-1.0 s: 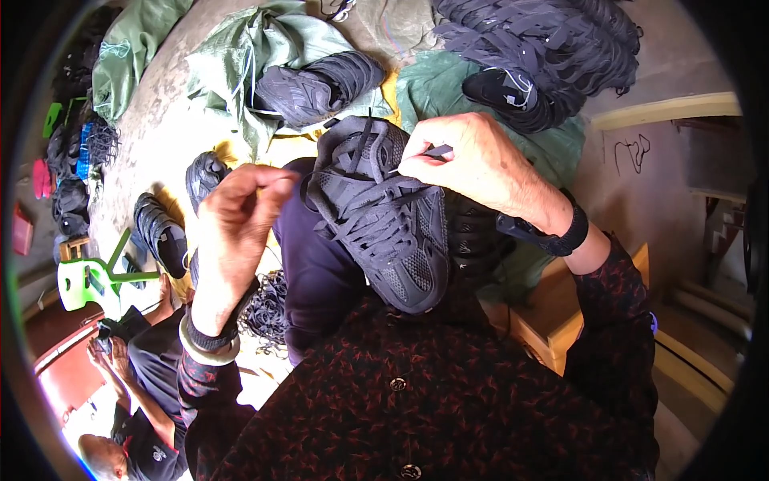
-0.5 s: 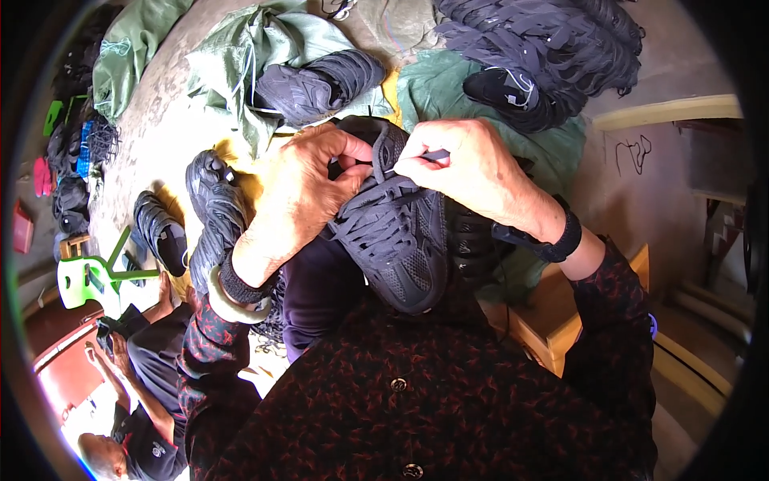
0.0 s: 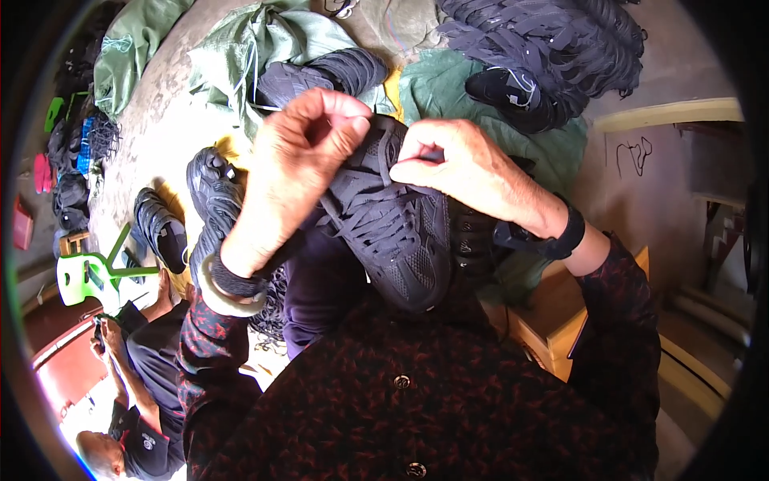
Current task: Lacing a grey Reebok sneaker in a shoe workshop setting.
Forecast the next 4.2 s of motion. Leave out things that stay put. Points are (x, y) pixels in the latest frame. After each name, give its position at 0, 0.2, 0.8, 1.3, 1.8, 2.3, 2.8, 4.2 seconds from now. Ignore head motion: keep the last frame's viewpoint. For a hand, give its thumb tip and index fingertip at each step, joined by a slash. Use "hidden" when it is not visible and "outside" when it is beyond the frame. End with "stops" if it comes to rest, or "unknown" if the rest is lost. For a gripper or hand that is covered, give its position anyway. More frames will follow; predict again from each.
laced grey sneaker upper: (387, 216) (392, 219) (398, 222) (396, 216) (398, 214) (391, 210) (271, 191) hidden
unlaced grey Reebok sneaker upper: hidden hidden hidden hidden hidden hidden (401, 216) (612, 166)
left hand: (365, 122)/(366, 117) (362, 169)/(362, 155) (385, 176)/(393, 161) (319, 138)/(317, 133) (305, 141)/(314, 123) (346, 132)/(341, 114) (279, 151)/(298, 116) unknown
right hand: (401, 173)/(411, 172) (405, 166)/(405, 135) (404, 180)/(403, 144) (412, 187)/(405, 148) (414, 170)/(397, 143) (433, 125)/(418, 143) (424, 140)/(409, 149) (650, 136)/(627, 112)

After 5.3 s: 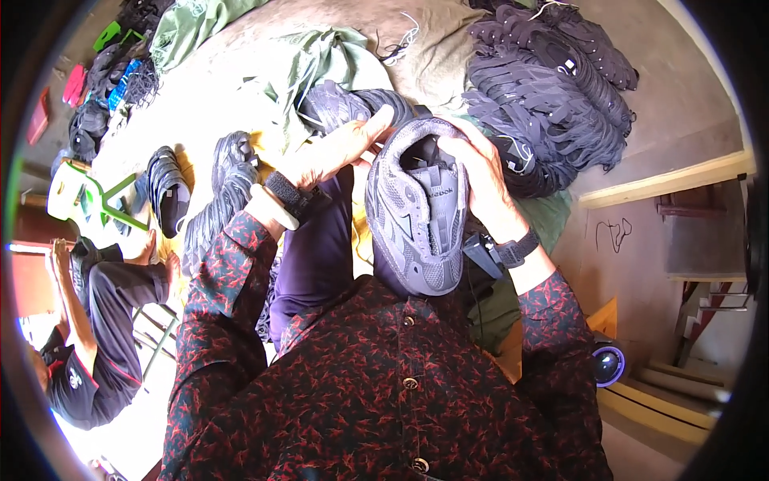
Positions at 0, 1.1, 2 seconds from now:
unlaced grey Reebok sneaker upper: (418, 207) (396, 215) (421, 209)
left hand: (393, 108)/(395, 140) (374, 164)/(352, 136) (275, 260)/(273, 259)
right hand: (444, 142)/(434, 121) (407, 144)/(393, 137) (456, 158)/(448, 149)

